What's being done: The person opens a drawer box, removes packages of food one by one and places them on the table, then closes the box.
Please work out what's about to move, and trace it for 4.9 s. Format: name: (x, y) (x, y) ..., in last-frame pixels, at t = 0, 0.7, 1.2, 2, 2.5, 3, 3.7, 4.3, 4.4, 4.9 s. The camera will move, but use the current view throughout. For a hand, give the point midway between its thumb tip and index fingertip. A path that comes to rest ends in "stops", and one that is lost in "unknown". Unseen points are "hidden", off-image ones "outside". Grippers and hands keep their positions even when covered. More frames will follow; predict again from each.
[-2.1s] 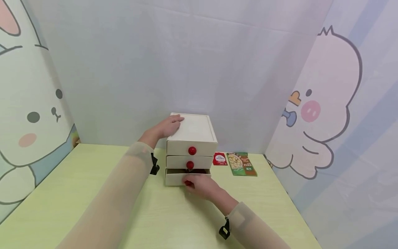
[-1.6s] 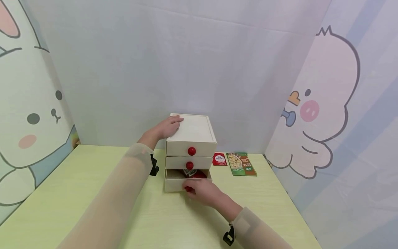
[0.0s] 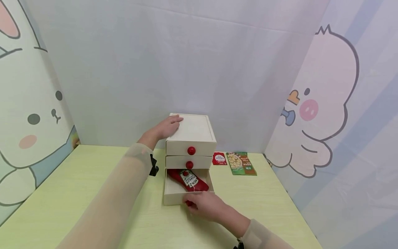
white bottom drawer with red knob: (186, 190) (186, 193) (186, 195) (187, 197) (187, 199) stops
right hand: (185, 210) (184, 215) (184, 220) (183, 224) (183, 228) (182, 230) (192, 199) (188, 183) (188, 182) (188, 192)

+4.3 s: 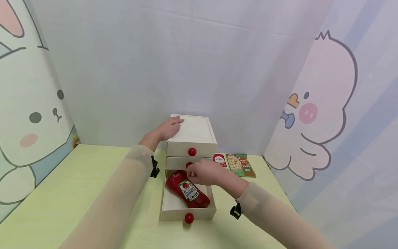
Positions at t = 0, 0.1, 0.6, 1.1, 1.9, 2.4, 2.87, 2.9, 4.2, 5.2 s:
red Heinz ketchup pouch: (188, 190) (188, 190) (188, 190) (186, 188) (187, 188) (189, 188) (190, 187) (190, 186) (225, 186) (234, 182)
right hand: (189, 183) (189, 182) (188, 192) (184, 192) (184, 192) (184, 189) (187, 190) (187, 190) (223, 189) (233, 187)

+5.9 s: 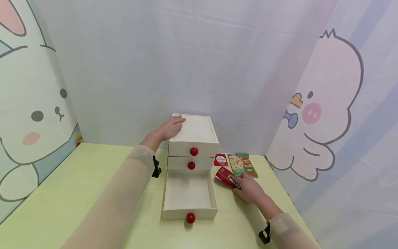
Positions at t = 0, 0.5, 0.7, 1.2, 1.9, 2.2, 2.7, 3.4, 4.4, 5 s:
right hand: (233, 185) (233, 186) (233, 186) (233, 186) (206, 192) (194, 208) (187, 227) (184, 228) (183, 221) (184, 215)

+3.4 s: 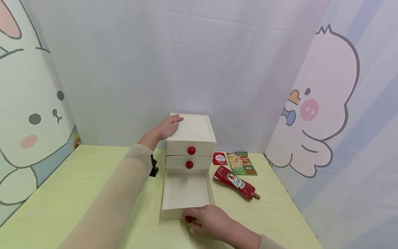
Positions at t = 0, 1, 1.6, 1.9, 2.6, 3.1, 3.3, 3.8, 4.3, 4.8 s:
white bottom drawer with red knob: (187, 199) (186, 197) (186, 193) (187, 190) (187, 187) (187, 186) (187, 184) (186, 182) (186, 179) (185, 177)
right hand: (184, 227) (183, 221) (184, 214) (185, 210) (184, 205) (185, 201) (185, 198) (185, 194) (185, 189) (184, 185)

